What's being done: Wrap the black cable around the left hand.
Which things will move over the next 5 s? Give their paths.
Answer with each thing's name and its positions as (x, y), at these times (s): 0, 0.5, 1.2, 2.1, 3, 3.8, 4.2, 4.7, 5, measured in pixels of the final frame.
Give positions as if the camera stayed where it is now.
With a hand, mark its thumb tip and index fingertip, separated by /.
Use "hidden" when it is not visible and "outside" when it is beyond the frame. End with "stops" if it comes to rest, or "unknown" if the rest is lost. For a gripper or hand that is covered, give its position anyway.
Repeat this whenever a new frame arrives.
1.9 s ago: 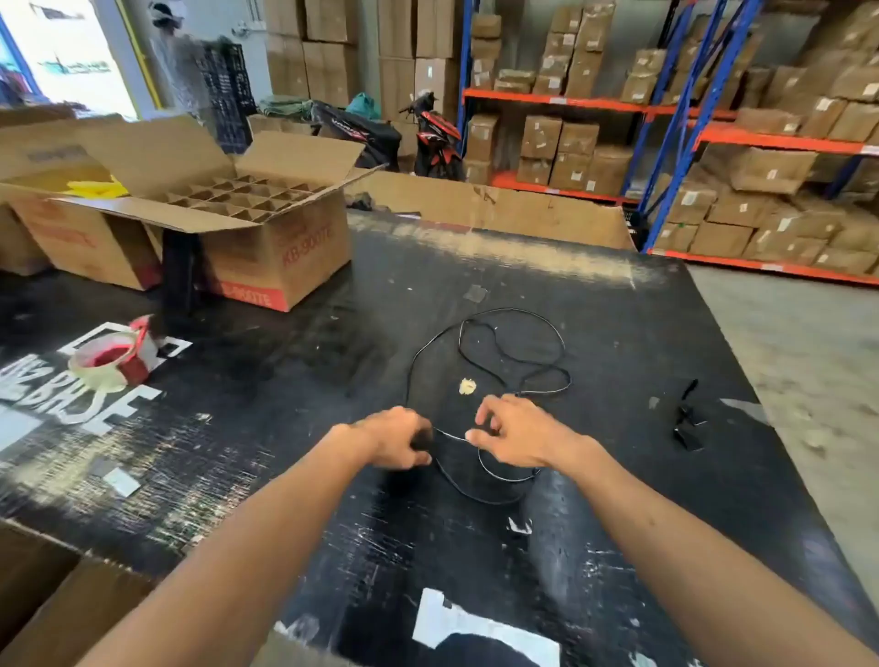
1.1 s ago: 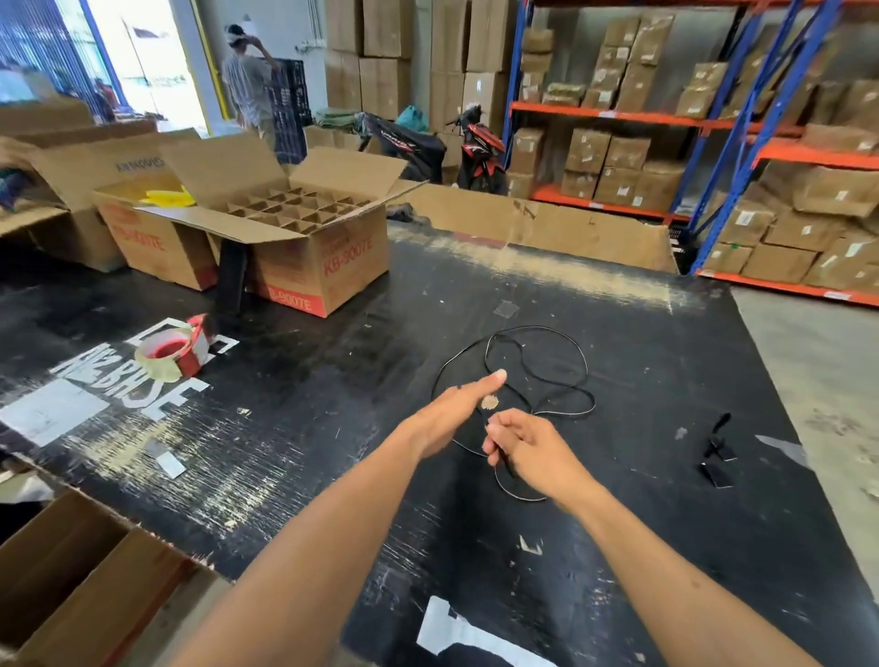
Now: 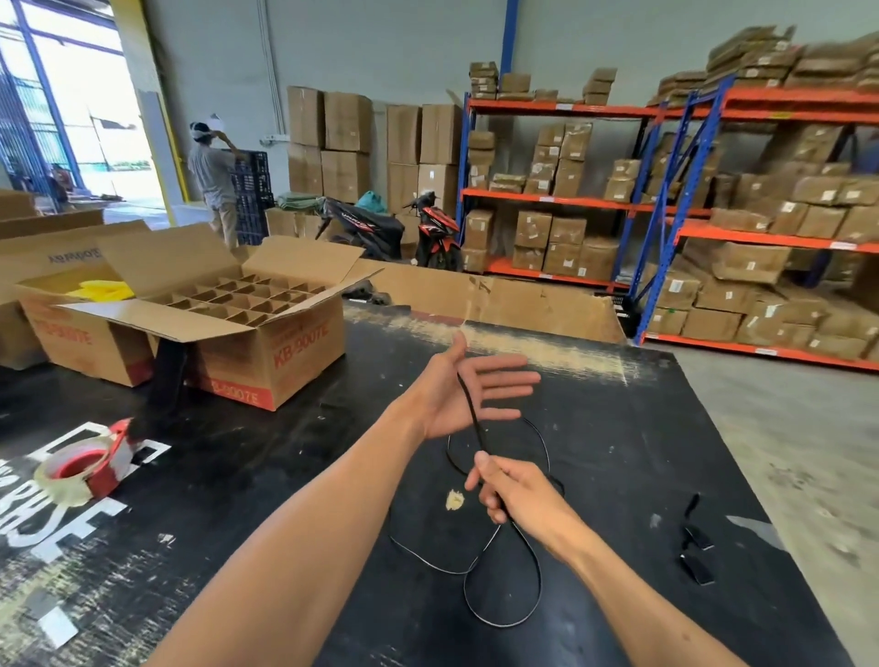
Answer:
black cable: (494, 509) (485, 502) (478, 485) (500, 477) (500, 489) (486, 386) (485, 490) (442, 393) (463, 376)
left hand: (472, 334)/(528, 375) (492, 387)/(507, 440) (462, 294)/(505, 308) (444, 340)/(474, 357) (501, 392)/(535, 427) (457, 290)/(503, 298) (502, 414)/(538, 450) (418, 334)/(456, 341) (441, 311)/(486, 319)
right hand: (477, 450)/(469, 489) (540, 377)/(562, 418) (486, 446)/(488, 499) (511, 368)/(499, 389) (520, 395)/(535, 389) (485, 444)/(474, 464) (517, 395)/(524, 391) (491, 422)/(480, 440) (469, 454)/(450, 466)

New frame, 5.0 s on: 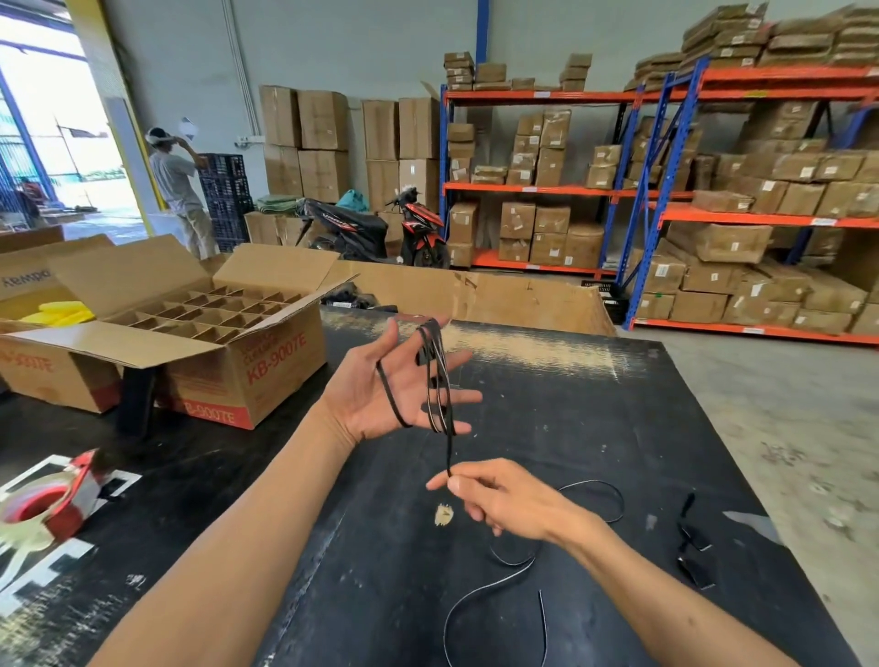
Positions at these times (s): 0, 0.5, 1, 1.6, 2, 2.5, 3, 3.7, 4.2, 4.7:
black cable: (439, 392) (449, 510) (416, 407) (482, 483) (453, 450) (456, 381) (465, 486) (458, 389) (471, 439) (457, 450)
left hand: (411, 325)/(460, 329) (459, 422)/(500, 462) (384, 349)/(429, 359) (482, 393)/(537, 428) (444, 386)/(482, 419) (420, 329)/(466, 331) (473, 409)/(516, 443) (425, 341)/(471, 351) (465, 368)/(515, 386) (456, 394)/(496, 421)
right hand: (450, 476)/(431, 489) (487, 414)/(507, 395) (451, 461)/(463, 469) (509, 433)/(525, 446) (502, 383)/(511, 396) (469, 457)/(450, 461) (497, 418)/(526, 419) (473, 444)/(453, 450) (506, 444)/(518, 467) (501, 387)/(505, 401)

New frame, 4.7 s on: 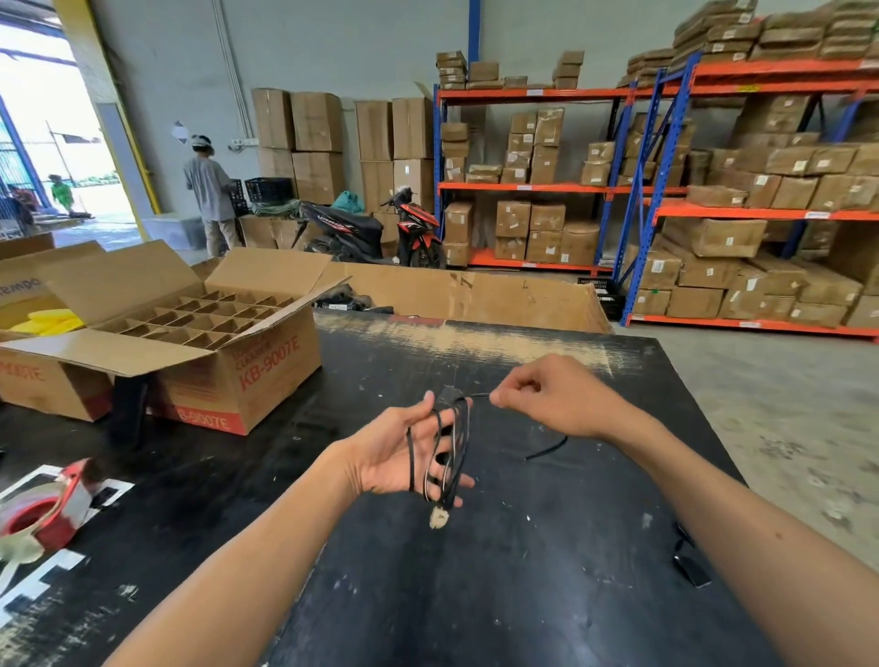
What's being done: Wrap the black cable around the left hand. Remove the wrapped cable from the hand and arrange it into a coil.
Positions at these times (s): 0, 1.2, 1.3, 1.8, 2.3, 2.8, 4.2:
black cable: (448, 454) (451, 447) (453, 446) (454, 437) (460, 440) (469, 443) (485, 468)
left hand: (447, 398)/(488, 424) (454, 395)/(498, 397) (451, 398)/(496, 403) (433, 377)/(450, 439) (442, 386)/(438, 435) (445, 395)/(446, 449) (473, 414)/(483, 422)
right hand: (491, 390)/(496, 404) (494, 422)/(488, 446) (494, 412)/(488, 441) (487, 404)/(461, 423) (494, 400)/(473, 415) (489, 415)/(483, 438) (512, 416)/(499, 401)

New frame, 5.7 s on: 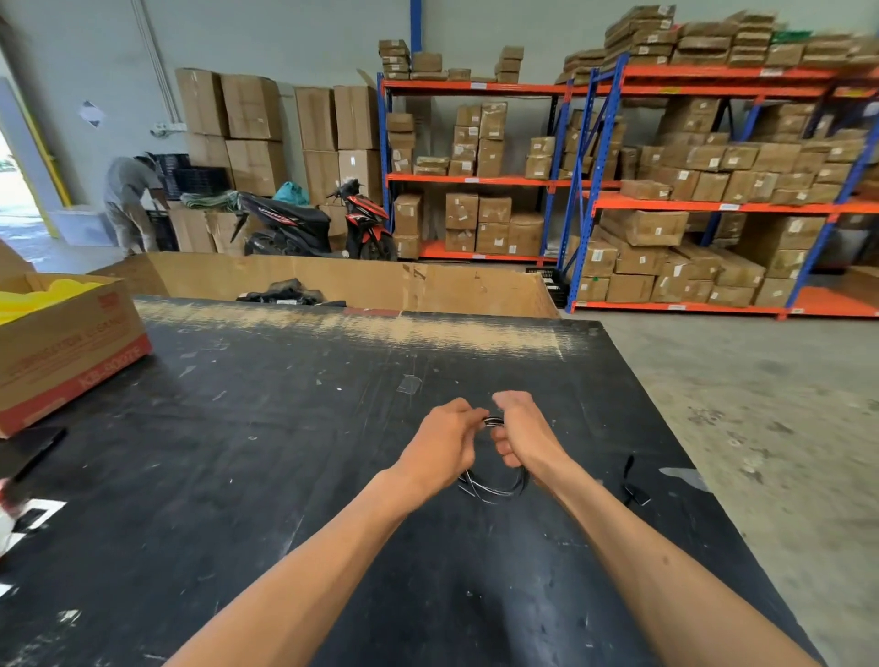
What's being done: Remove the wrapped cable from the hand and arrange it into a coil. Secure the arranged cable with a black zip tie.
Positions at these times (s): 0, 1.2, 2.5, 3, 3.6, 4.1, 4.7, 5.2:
black cable: (492, 461) (522, 461) (501, 419) (498, 424) (491, 426) (488, 446) (493, 460) (492, 403)
black zip tie: hidden (635, 521) (493, 389) (488, 382) (483, 387) (489, 397) (500, 419) (525, 399)
left hand: (475, 421)/(488, 417) (505, 436)/(514, 434) (483, 397)/(491, 392) (484, 406)/(487, 401) (474, 408)/(478, 401) (475, 413)/(484, 409) (488, 420)/(494, 416) (418, 368)/(417, 391)
right hand: (502, 396)/(491, 403) (635, 493)/(614, 490) (504, 411)/(492, 412) (498, 421)/(493, 414) (505, 421)/(499, 416) (502, 412)/(498, 403) (515, 422)/(501, 385) (531, 402)/(522, 398)

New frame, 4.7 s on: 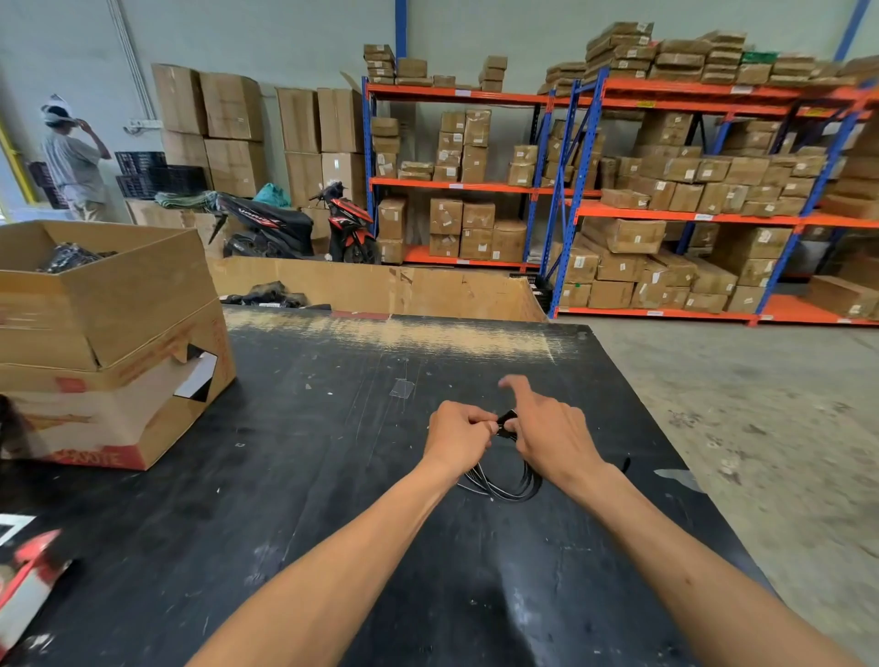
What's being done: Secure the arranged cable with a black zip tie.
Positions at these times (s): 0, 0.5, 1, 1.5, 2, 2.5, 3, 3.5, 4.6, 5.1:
black cable: (497, 465) (495, 406) (504, 395) (501, 429) (486, 435) (496, 443) (481, 436) (498, 439) (527, 458) (500, 435)
black zip tie: (505, 422) (529, 402) (530, 419) (524, 466) (485, 475) (496, 477) (488, 472) (520, 474) (545, 486) (522, 456)
black zip tie: (626, 465) (626, 465) (626, 465) (626, 465) (626, 465) (626, 465) (626, 465) (626, 465) (624, 467) (536, 383)
left hand: (490, 424)/(496, 420) (420, 371)/(416, 395) (478, 389)/(483, 400) (475, 407)/(484, 422) (457, 381)/(458, 419) (469, 391)/(489, 424) (447, 382)/(463, 414) (491, 406)/(491, 394) (503, 431)/(508, 427) (476, 412)/(481, 407)
right hand: (520, 426)/(504, 388) (535, 405)/(525, 401) (533, 407)/(521, 421) (511, 410)/(516, 365) (497, 406)/(485, 411) (514, 403)/(483, 408) (492, 399)/(484, 398) (512, 402)/(512, 397) (641, 480)/(619, 469) (538, 412)/(545, 420)

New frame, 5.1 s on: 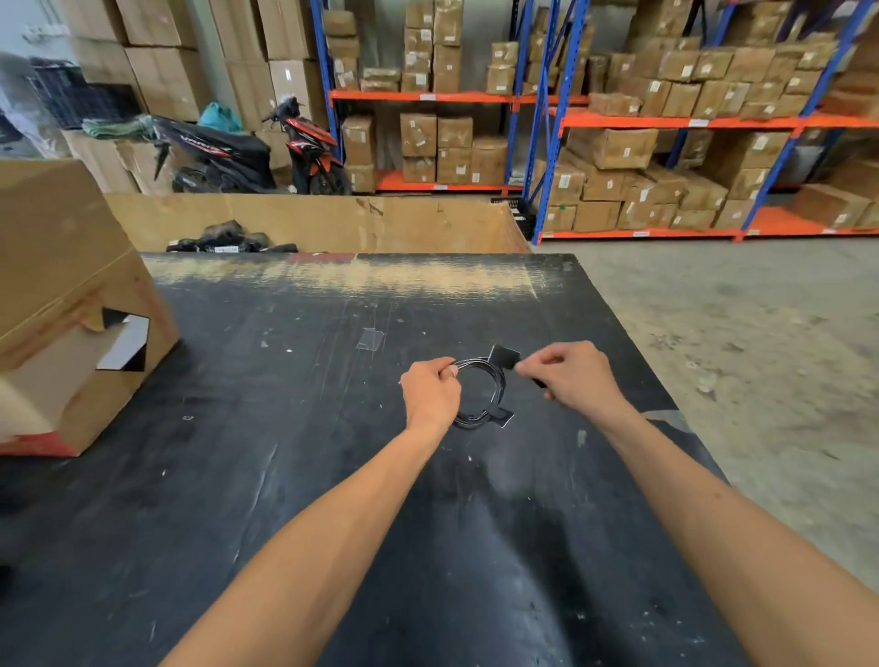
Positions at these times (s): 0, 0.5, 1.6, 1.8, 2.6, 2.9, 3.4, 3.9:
black cable: (475, 393) (495, 377) (482, 402) (486, 406) (481, 416) (502, 407) (563, 453) (622, 483)
black zip tie: (500, 415) hidden (515, 426) (523, 429) (457, 457) (475, 444) (523, 447) (583, 454)
black zip tie: (507, 359) (465, 341) (460, 368) (464, 380) (526, 411) (560, 408) (643, 464) (707, 476)
left hand: (447, 370)/(453, 363) (467, 359)/(481, 348) (452, 377)/(464, 369) (463, 380)/(469, 376) (460, 401)/(470, 395) (496, 415)/(485, 393) (528, 445)/(529, 429) (593, 468)/(578, 442)
right hand: (517, 367)/(525, 376) (485, 369)/(478, 365) (491, 367)/(481, 355) (490, 367)/(494, 358) (538, 399)/(515, 397) (553, 396)/(540, 388) (613, 428)/(611, 434) (657, 483)/(664, 469)

